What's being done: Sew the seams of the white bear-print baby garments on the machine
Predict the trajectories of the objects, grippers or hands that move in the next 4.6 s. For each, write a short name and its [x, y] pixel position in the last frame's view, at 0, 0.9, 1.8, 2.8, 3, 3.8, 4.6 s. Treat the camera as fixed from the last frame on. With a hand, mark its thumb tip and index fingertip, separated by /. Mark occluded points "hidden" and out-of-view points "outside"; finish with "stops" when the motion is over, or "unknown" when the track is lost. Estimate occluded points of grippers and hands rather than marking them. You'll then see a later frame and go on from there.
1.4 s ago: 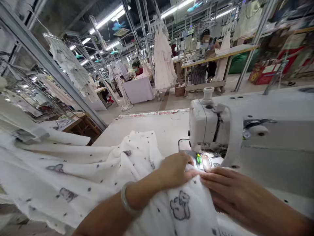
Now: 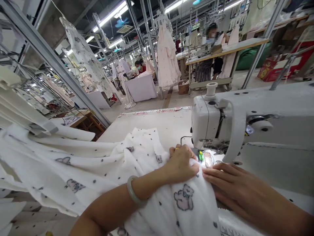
white bear-print garment: [145, 170] [147, 168] [148, 178] [143, 178] [142, 179] [145, 170] [145, 172]
left hand: [196, 165]/[196, 164] [194, 158]/[196, 156] [196, 193]/[207, 192] [200, 224]/[201, 185] [193, 202]/[203, 181] [193, 175]/[193, 164] [202, 170]/[195, 181]
right hand: [212, 189]/[198, 177] [217, 185]/[213, 180] [231, 235]/outside [225, 231]/[208, 227] [224, 218]/[205, 215] [212, 182]/[207, 178] [225, 204]/[215, 205]

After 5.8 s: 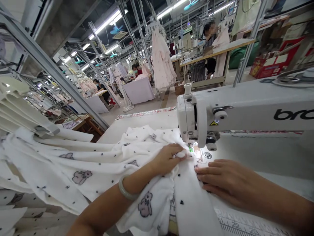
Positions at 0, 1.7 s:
white bear-print garment: [142, 164] [138, 169]
left hand: [186, 155]/[186, 159] [186, 175]/[190, 159]
right hand: [203, 182]/[196, 183] [212, 171]/[208, 162]

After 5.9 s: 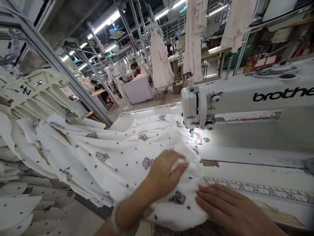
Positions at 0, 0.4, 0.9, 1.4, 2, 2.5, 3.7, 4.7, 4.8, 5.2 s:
white bear-print garment: [140, 157] [143, 155] [148, 149] [150, 143] [150, 145] [149, 145] [149, 146] [148, 144] [148, 144] [149, 141]
left hand: [188, 162]/[186, 160] [177, 151]/[176, 153] [187, 154]/[196, 149] [184, 141]/[188, 140] [176, 143]/[176, 146] [184, 148]/[190, 145] [177, 145]/[184, 141] [182, 142]/[180, 142] [180, 142]/[180, 142] [179, 136]/[180, 136]

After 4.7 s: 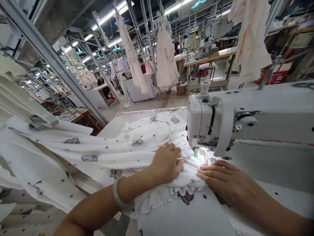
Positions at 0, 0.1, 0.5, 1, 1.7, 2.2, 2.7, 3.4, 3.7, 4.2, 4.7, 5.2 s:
white bear-print garment: [140, 159] [140, 159] [142, 154] [143, 156] [142, 156] [142, 155] [144, 156] [141, 154] [140, 151] [140, 150] [141, 150] [142, 151]
left hand: [182, 159]/[179, 158] [180, 159]/[179, 159] [179, 151]/[180, 151] [190, 166]/[184, 167] [197, 175]/[192, 165] [192, 174]/[194, 175] [196, 173]/[198, 172] [192, 174]/[197, 174] [189, 164]/[193, 165] [191, 166]/[194, 164] [184, 165]/[189, 165] [199, 190]/[201, 192]
right hand: [210, 177]/[197, 178] [210, 177]/[197, 177] [205, 170]/[194, 170] [208, 169]/[201, 172] [211, 179]/[207, 187] [212, 181]/[212, 191] [212, 181]/[212, 191] [211, 176]/[199, 169] [208, 173]/[198, 163] [210, 169]/[199, 163] [211, 185]/[201, 185] [213, 209]/[209, 220]

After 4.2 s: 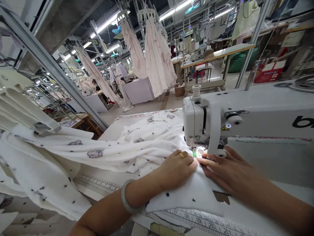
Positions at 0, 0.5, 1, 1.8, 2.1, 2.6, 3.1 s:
left hand: [190, 165]/[193, 164] [184, 165]/[189, 164] [198, 189]/[200, 191] [197, 176]/[199, 177] [192, 171]/[197, 170] [190, 168]/[190, 171] [195, 175]/[193, 178]
right hand: [209, 167]/[198, 163] [210, 183]/[201, 183] [212, 206]/[209, 218] [209, 206]/[204, 209] [208, 198]/[194, 186] [208, 180]/[207, 186] [208, 181]/[213, 188]

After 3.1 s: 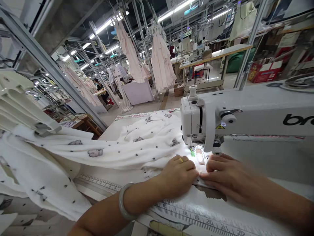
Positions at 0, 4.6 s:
white bear-print garment: [138, 149] outside
left hand: [194, 174]/[191, 177] outside

